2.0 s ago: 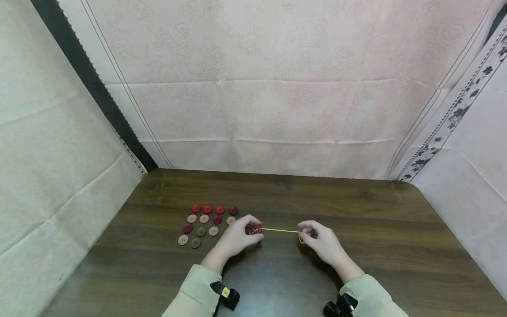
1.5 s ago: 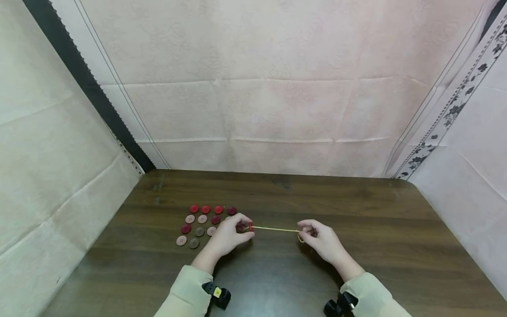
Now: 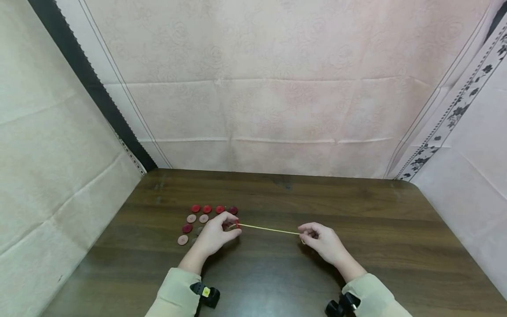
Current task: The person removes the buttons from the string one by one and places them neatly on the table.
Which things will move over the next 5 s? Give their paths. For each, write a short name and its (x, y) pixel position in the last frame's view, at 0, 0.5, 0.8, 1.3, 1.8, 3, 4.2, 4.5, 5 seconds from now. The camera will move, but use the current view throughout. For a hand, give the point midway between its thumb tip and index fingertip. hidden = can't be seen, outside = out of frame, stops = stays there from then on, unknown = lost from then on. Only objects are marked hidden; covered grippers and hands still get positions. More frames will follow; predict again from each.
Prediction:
red button: (237, 224) (232, 222) (230, 221) (224, 221) (224, 223) (226, 227) stops
pale pink button: hidden hidden (229, 233) (229, 233) (229, 233) (224, 241) (221, 242) (215, 243) (211, 242)
left hand: (238, 225) (233, 225) (231, 224) (225, 222) (218, 223) (226, 230) (221, 245) (214, 245) (209, 243)

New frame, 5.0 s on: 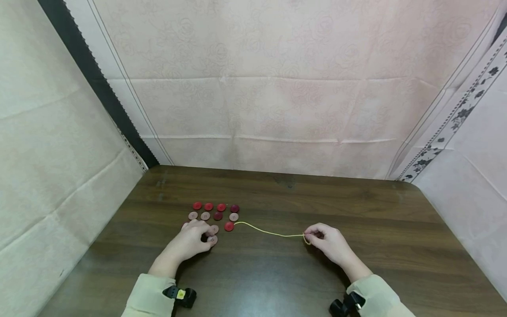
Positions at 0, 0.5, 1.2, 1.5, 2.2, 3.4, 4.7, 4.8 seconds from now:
yellow string: (280, 235) (282, 234) (284, 234) (284, 234) (290, 234) (304, 234) stops
left hand: (210, 241) (211, 240) (210, 229) (202, 220) (213, 221) (205, 217) (222, 227) (225, 226)
right hand: (304, 236) (309, 234) (311, 235) (311, 234) (317, 232) (331, 231) stops

